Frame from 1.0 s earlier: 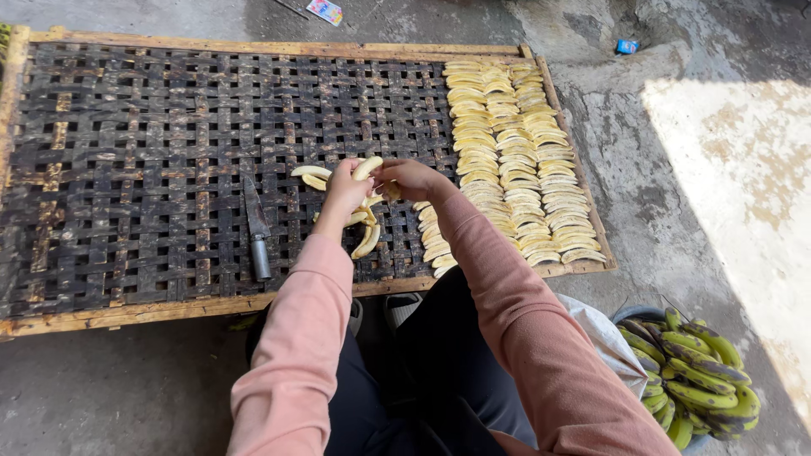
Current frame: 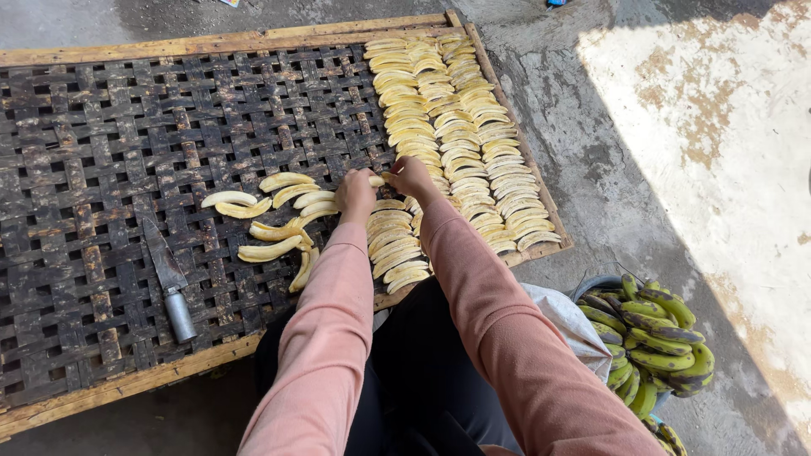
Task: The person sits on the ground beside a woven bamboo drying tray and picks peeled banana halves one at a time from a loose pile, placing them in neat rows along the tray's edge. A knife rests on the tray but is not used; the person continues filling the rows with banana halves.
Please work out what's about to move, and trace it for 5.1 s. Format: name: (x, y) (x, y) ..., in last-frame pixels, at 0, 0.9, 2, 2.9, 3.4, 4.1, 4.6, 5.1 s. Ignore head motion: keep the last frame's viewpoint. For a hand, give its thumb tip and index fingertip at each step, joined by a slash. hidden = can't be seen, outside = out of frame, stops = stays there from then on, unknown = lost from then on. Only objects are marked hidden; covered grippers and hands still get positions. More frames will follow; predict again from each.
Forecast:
peeled banana half: (376, 181) (377, 204) (374, 193) (368, 199) stops
peeled banana half: (314, 198) (314, 198) (314, 198) (301, 206) (339, 225) (368, 181) (370, 184) (362, 188)
peeled banana half: (270, 251) (270, 251) (270, 251) (275, 263) (255, 215) (300, 194) stops
left hand: (379, 184)/(374, 170) (347, 186)/(345, 185) (276, 179)/(274, 173) (280, 270)/(275, 244) (290, 216)/(280, 210) (302, 200)/(295, 189) (305, 205)/(294, 193) (320, 218)/(301, 200)
right hand: (382, 178)/(388, 170) (382, 196)/(377, 191) (379, 183)/(379, 177) (323, 227)/(305, 210) (317, 218)/(316, 204) (376, 168)/(368, 163) (373, 175)/(372, 172) (359, 198)/(363, 190)

